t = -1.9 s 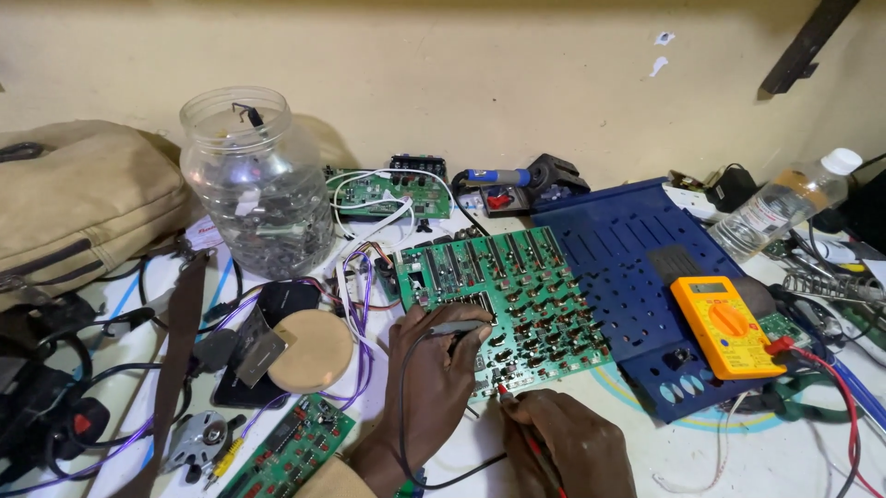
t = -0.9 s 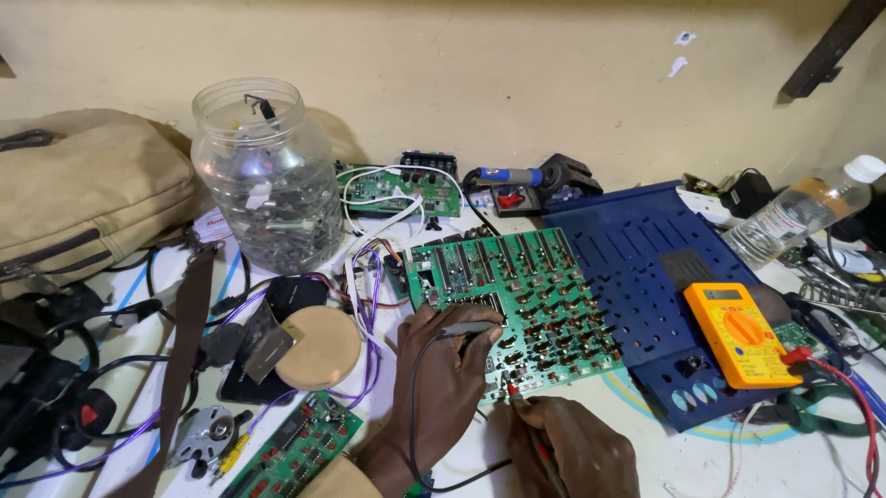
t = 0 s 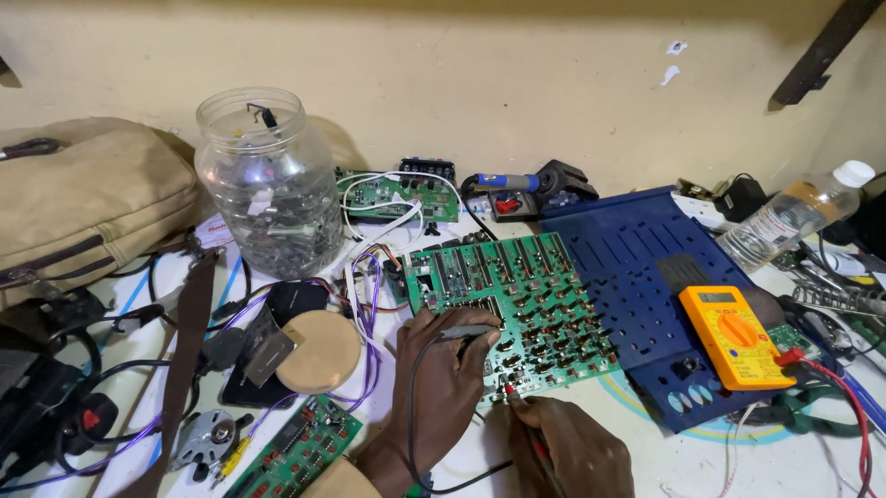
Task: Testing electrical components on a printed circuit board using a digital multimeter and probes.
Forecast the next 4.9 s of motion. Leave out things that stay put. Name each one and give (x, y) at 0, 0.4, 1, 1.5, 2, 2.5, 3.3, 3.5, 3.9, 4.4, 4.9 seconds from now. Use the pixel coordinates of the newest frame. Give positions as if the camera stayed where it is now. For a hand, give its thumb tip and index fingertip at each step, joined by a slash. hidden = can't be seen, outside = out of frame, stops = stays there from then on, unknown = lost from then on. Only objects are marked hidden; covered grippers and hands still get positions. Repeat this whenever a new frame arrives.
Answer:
multimeter probe with red lead: (536, 441) (574, 432) (570, 417) (585, 405) (567, 404) (564, 415) (567, 399) stops
multimeter probe with black lead: (468, 332) (466, 329) (455, 324) (454, 325) (455, 322) (450, 326) (454, 324) (456, 326) (465, 335) (466, 341) (463, 343)
large green circuit board with sliders: (511, 314) (511, 314) (511, 314) (511, 314) (511, 314) (512, 305) (518, 305) (518, 305) (520, 298) (519, 292) (517, 299)
right hand: (520, 434)/(518, 425) (528, 411)/(527, 395) (531, 403)/(515, 375) (551, 389)/(530, 353) (534, 387)/(530, 383) (526, 395)/(522, 397) (537, 386)/(527, 389) (541, 384)/(530, 382) (547, 382)/(537, 379) (539, 388)/(533, 384) (539, 383)/(531, 384)

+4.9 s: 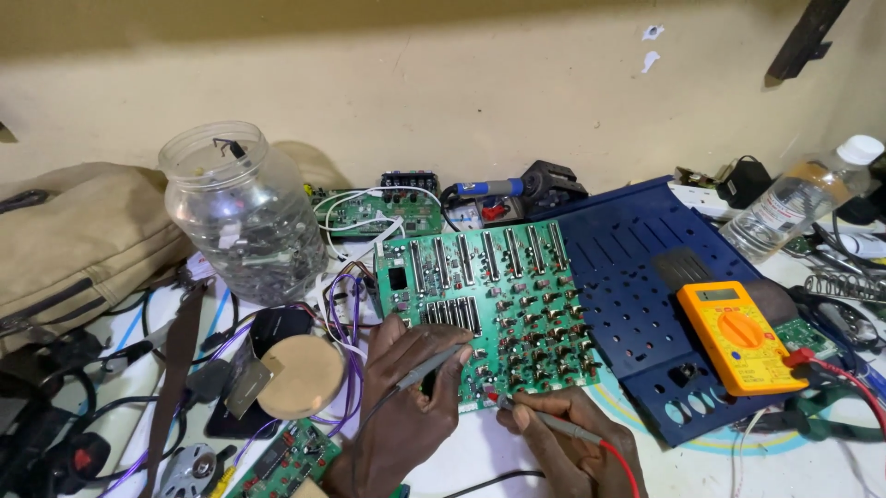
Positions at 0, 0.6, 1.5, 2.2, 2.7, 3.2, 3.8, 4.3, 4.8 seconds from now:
multimeter probe with red lead: (548, 419) (538, 427) (537, 442) (530, 449) (551, 448) (543, 443) (532, 447) stops
right hand: (515, 401)/(511, 401) (510, 420)/(501, 409) (506, 431)/(508, 424) (495, 434)/(487, 402) (508, 430)/(523, 436) (501, 422)/(518, 432) (497, 431)/(516, 444) stops

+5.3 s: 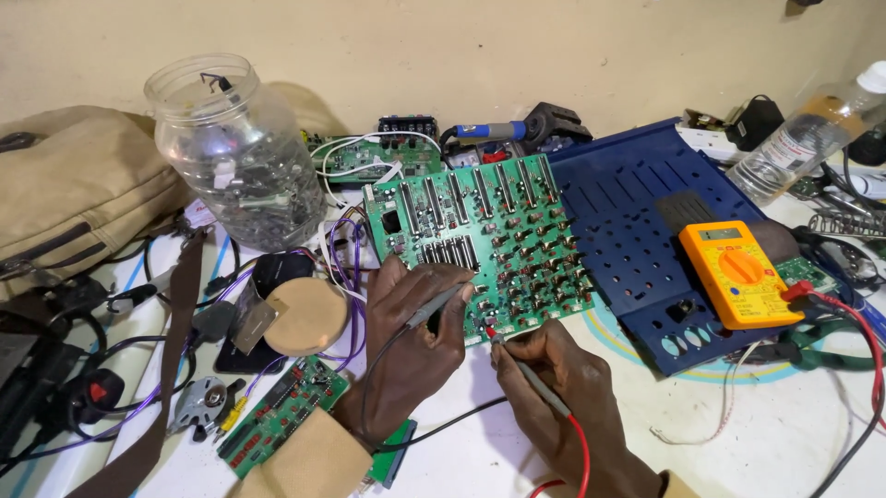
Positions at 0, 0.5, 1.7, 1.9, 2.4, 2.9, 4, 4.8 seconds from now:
multimeter probe with red lead: (532, 375) (530, 374) (512, 377) (512, 375) (513, 373) (522, 368) (521, 358) (543, 287)
multimeter probe with black lead: (436, 304) (436, 303) (434, 307) (434, 307) (433, 315) (436, 318) (426, 280) (417, 268)
left hand: (465, 286)/(475, 281) (465, 286)/(475, 280) (468, 290)/(478, 279) (469, 292)/(480, 279) (468, 294)/(480, 279) (468, 293)/(481, 281) (462, 275)/(468, 269) (452, 262)/(458, 262)
right hand: (495, 359)/(515, 372) (496, 357)/(514, 371) (480, 362)/(496, 366) (479, 361)/(497, 367) (480, 358)/(502, 367) (486, 350)/(512, 366) (488, 341)/(493, 343) (510, 287)/(506, 295)

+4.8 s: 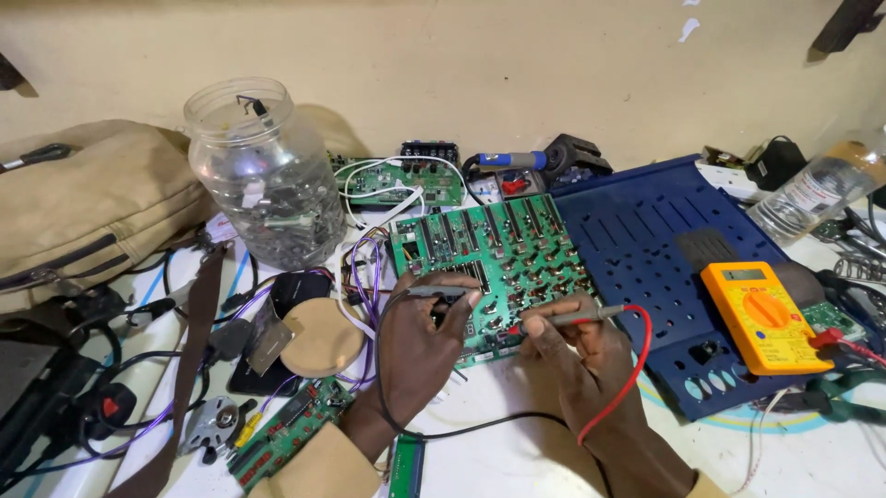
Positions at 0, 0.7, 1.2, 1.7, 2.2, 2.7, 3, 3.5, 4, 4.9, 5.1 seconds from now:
multimeter probe with red lead: (568, 318) (534, 293) (536, 295) (545, 285) (540, 292) (541, 298) (542, 268) (508, 290) stops
right hand: (534, 316)/(528, 324) (504, 298)/(499, 293) (507, 295)/(497, 293) (514, 283)/(507, 292) (509, 291)/(499, 294) (507, 296)/(498, 293) (506, 281)/(506, 298) (479, 306)/(481, 315) (477, 307)/(474, 312) (478, 305)/(483, 314) (478, 305)/(485, 316)

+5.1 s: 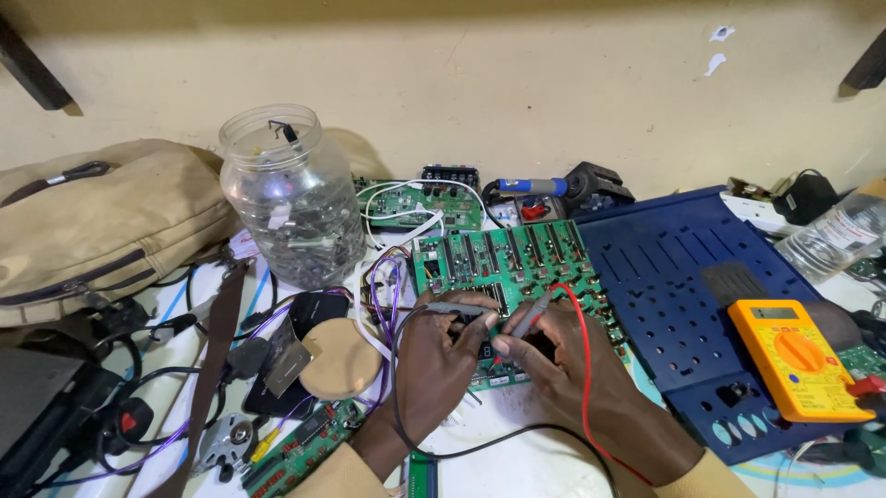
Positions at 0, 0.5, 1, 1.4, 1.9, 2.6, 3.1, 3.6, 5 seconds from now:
multimeter probe with red lead: (527, 320) (527, 323) (528, 322) (527, 321) (528, 321) (522, 327) (527, 326) (542, 350) (538, 355)
right hand: (497, 337)/(503, 348) (494, 339)/(498, 347) (497, 339)/(502, 348) (495, 341)/(502, 351) (496, 339)/(503, 351) (491, 346)/(499, 349) (495, 345)/(505, 349) (505, 358)/(505, 360) (508, 367)/(501, 372)

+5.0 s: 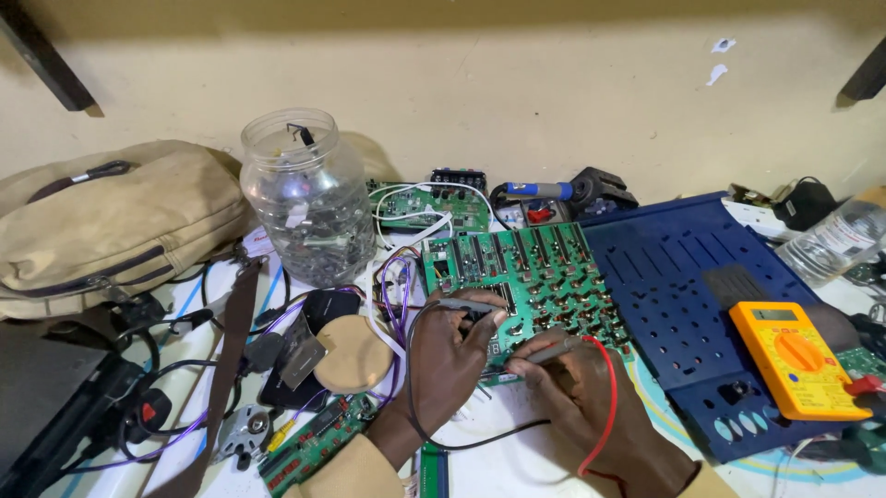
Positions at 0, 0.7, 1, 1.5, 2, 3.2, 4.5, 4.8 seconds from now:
multimeter probe with red lead: (547, 353) (548, 359) (549, 362) (550, 357) (549, 360) (532, 414) (485, 417) (472, 424)
multimeter probe with black lead: (469, 306) (470, 308) (470, 308) (468, 307) (470, 306) (448, 302) (440, 296) (444, 304)
left hand: (501, 311)/(507, 311) (501, 311)/(506, 311) (500, 311)/(506, 310) (500, 311)/(506, 308) (502, 311)/(506, 308) (487, 312)/(494, 309) (477, 307)/(485, 299) (480, 310)/(488, 300)
right hand: (518, 364)/(511, 369) (519, 370)/(511, 369) (523, 370)/(512, 369) (521, 368)/(515, 371) (521, 371)/(516, 370) (509, 396)/(484, 369) (479, 393)/(511, 370) (487, 382)/(505, 370)

